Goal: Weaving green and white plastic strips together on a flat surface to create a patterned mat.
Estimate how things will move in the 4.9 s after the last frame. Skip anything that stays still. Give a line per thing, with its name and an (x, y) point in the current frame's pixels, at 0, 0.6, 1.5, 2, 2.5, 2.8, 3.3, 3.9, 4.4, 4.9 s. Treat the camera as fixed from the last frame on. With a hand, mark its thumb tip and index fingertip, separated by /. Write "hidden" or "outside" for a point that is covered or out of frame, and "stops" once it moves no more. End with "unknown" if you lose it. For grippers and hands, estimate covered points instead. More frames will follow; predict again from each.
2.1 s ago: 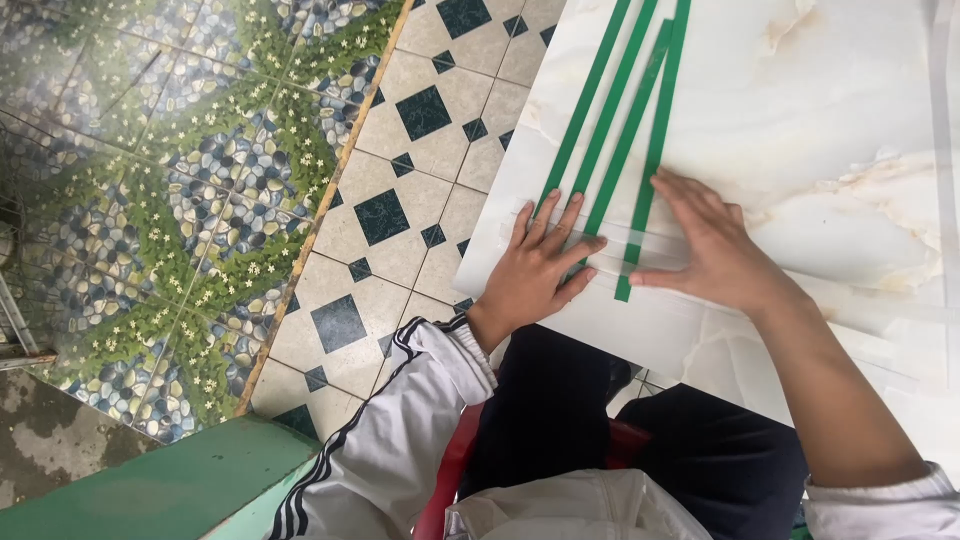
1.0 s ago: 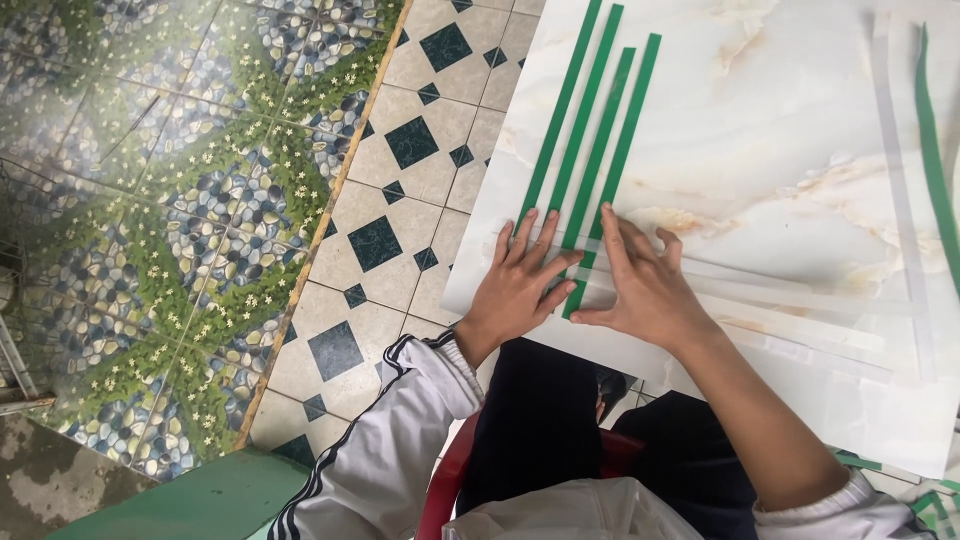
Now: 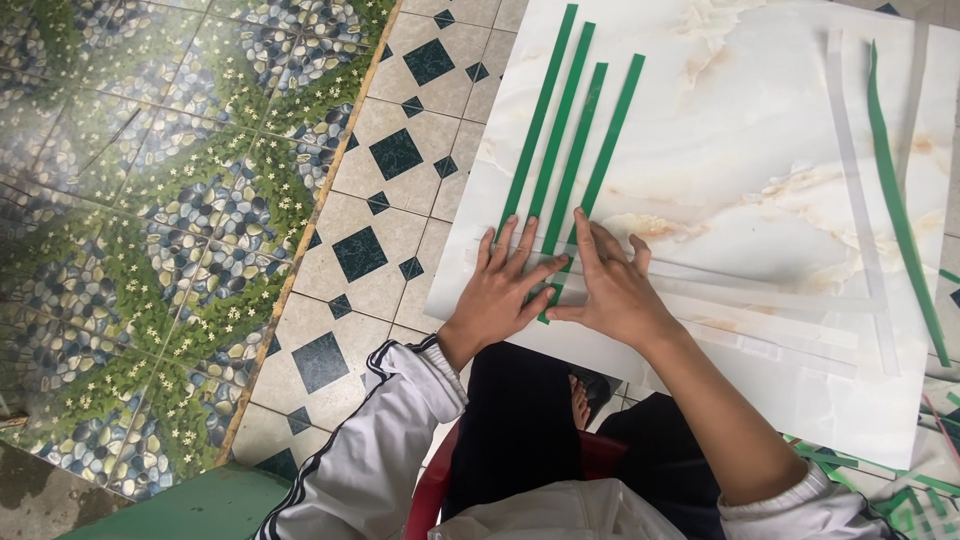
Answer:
white plastic strip: (675, 274) (675, 274) (659, 267) stops
left hand: (553, 288)/(570, 258) (544, 281)/(549, 235) (562, 296)/(546, 226) (569, 300)/(536, 224) (570, 325)/(569, 267) (505, 311)/(497, 274) (499, 298)/(476, 288) (497, 290)/(487, 281) (500, 294)/(488, 280) (492, 297)/(479, 287)
right hand: (546, 317)/(577, 210) (546, 318)/(574, 213) (555, 319)/(579, 215) (559, 314)/(581, 213) (583, 308)/(610, 233) (768, 319)/(767, 305) (550, 315)/(575, 247) (524, 311)/(546, 237) (523, 312)/(548, 236) (539, 335)/(568, 271)

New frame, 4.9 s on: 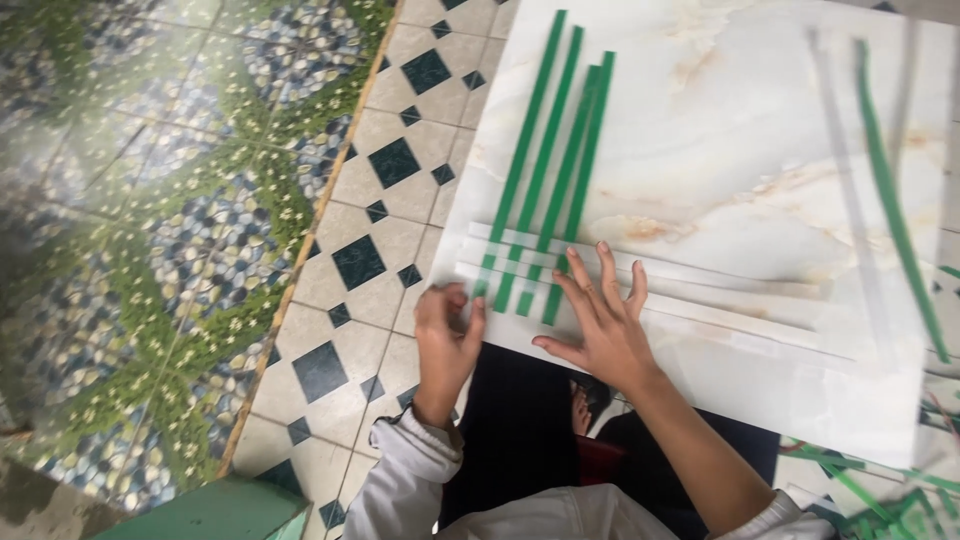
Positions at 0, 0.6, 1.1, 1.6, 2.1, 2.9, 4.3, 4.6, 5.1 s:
white plastic strip: (849, 195) (849, 195) (838, 195) (793, 188) (764, 139) (658, 241) (714, 371) (659, 280) (688, 236)
left hand: (478, 302)/(466, 292) (437, 296)/(436, 301) (430, 297)/(438, 307) (431, 297)/(439, 305) (431, 295)/(441, 304) (429, 296)/(439, 305) (565, 363)/(589, 360) (510, 285)/(521, 265) (554, 252)/(548, 221)
right hand: (525, 339)/(553, 274) (901, 310)/(913, 300) (863, 308)/(874, 308) (833, 291)/(849, 300) (842, 209)/(834, 202) (782, 248)/(771, 255) (683, 411)/(701, 353) (712, 295)/(692, 285) (646, 221)/(640, 228)

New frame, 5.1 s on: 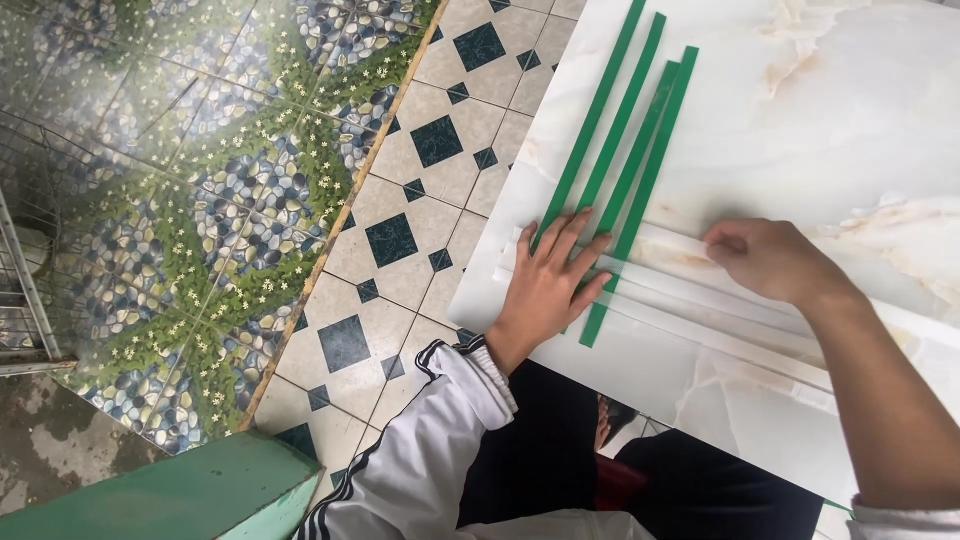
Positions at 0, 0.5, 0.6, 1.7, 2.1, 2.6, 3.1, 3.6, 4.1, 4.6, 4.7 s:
white plastic strip: (765, 270) (779, 264) (781, 264) (775, 267) (767, 281) (755, 290) (751, 289) (737, 300) (725, 272) stops
left hand: (609, 272)/(607, 237) (605, 273)/(603, 239) (606, 274)/(603, 239) (625, 317)/(601, 237) (616, 325)/(602, 238) (615, 329)/(583, 210) (618, 332)/(572, 196) (617, 322)/(549, 198) (597, 251)/(546, 171) (562, 214)/(579, 202) (564, 216)/(576, 209)
right hand: (718, 247)/(708, 252) (707, 238)/(696, 252) (700, 239)/(690, 250) (655, 229)/(646, 227) (642, 237)/(644, 231) (614, 260)/(607, 233) (628, 251)/(619, 212) (655, 252)/(653, 249) (650, 232)/(645, 240) stops

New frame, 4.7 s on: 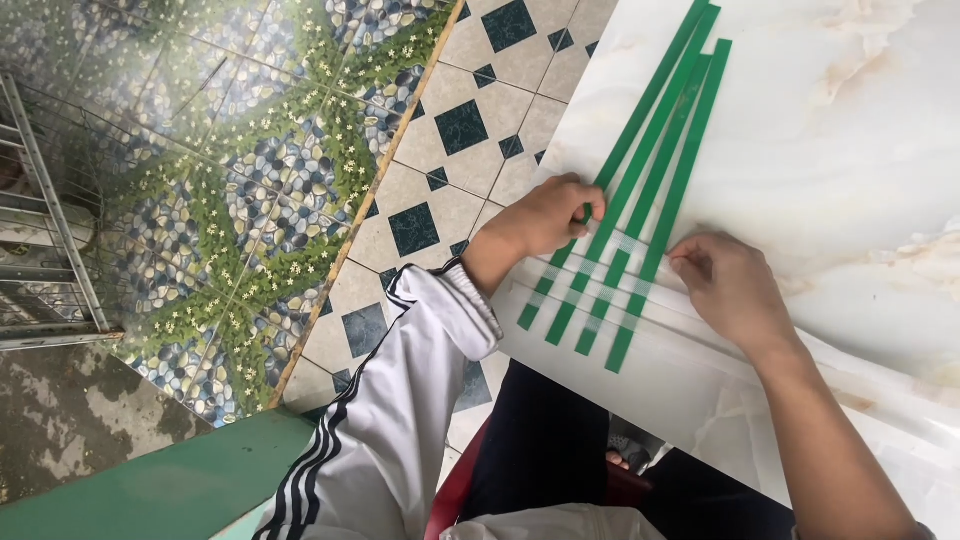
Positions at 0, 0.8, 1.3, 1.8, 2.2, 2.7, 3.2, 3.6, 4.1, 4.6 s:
green plastic strip: (612, 160) (617, 154) (605, 168) (603, 183) stops
white plastic strip: (758, 312) (770, 303) (754, 301) (748, 327) (749, 323) (748, 318) (753, 313) (746, 327) (744, 337) (742, 340)
left hand: (585, 232)/(598, 226) (594, 206)/(596, 201) (570, 203)/(573, 203) (632, 355)/(627, 269) (625, 356)/(637, 284) (625, 355)/(639, 292) (626, 354)/(639, 291) (625, 353)/(636, 288) (621, 347)/(622, 271) (621, 354)/(614, 278)
right hand: (676, 260)/(669, 267) (674, 259)/(685, 260) (702, 289)/(702, 271) (668, 309)/(663, 275) (675, 286)/(681, 265) (683, 279)/(682, 262) (670, 279)/(658, 267) (638, 320)/(650, 281) (644, 319)/(651, 281) (628, 336)/(636, 314)

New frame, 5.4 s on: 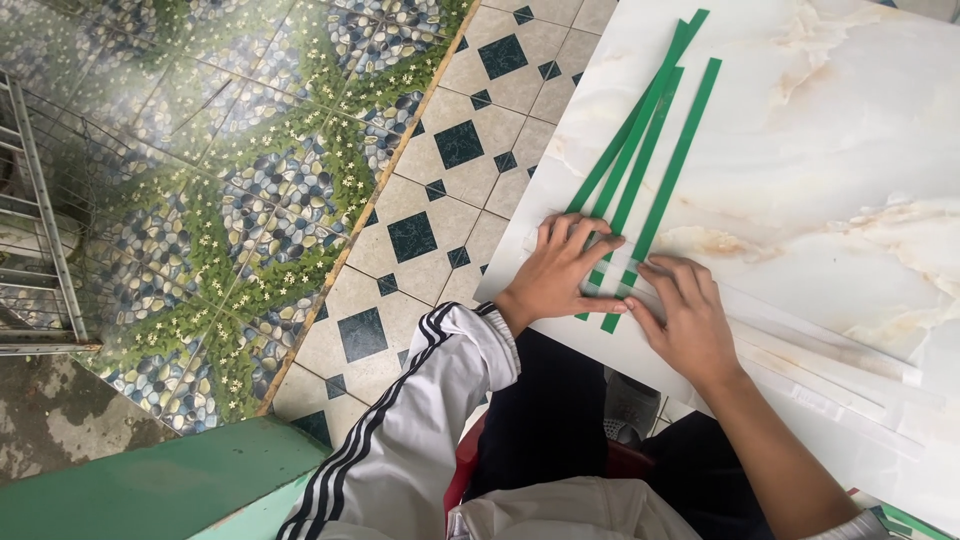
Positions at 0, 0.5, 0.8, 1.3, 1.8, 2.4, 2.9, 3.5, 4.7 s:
green plastic strip: (609, 154) (609, 154) (609, 154) (609, 154) (612, 149) (604, 150) (596, 146) (584, 148) (614, 153)
left hand: (628, 311)/(621, 243) (609, 364)/(611, 320) (618, 367)/(618, 315) (617, 365)/(604, 323) (539, 283)/(524, 272) (548, 300)/(532, 282) (560, 289)/(548, 270) (564, 284)/(548, 253) (537, 292)/(601, 204)
right hand: (625, 299)/(638, 267) (622, 298)/(636, 267) (626, 295)/(638, 263) (621, 301)/(639, 265) (611, 312)/(639, 267) (611, 311)/(641, 261) (615, 305)/(654, 238) (613, 309)/(656, 239) (603, 308)/(636, 225)

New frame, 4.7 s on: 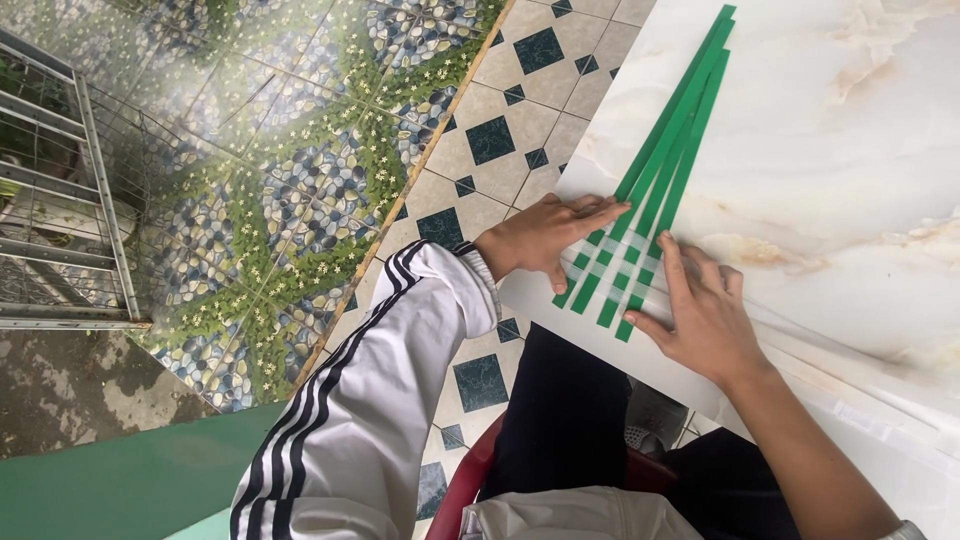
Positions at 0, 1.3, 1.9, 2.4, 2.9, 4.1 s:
green plastic strip: (678, 192) (684, 197) (692, 202) (699, 205) stops
white plastic strip: (758, 312) (758, 312) (758, 312) (758, 312) (758, 312) (772, 296)
left hand: (559, 295)/(628, 208) (560, 296)/(603, 233) (571, 303)/(637, 226) (577, 299)/(638, 227) (569, 309)/(567, 194) (590, 202)/(583, 197)
right hand: (626, 315)/(665, 230) (616, 319)/(639, 249) (625, 318)/(656, 238) (633, 321)/(678, 237) (672, 342)/(724, 261) (601, 294)/(665, 235)

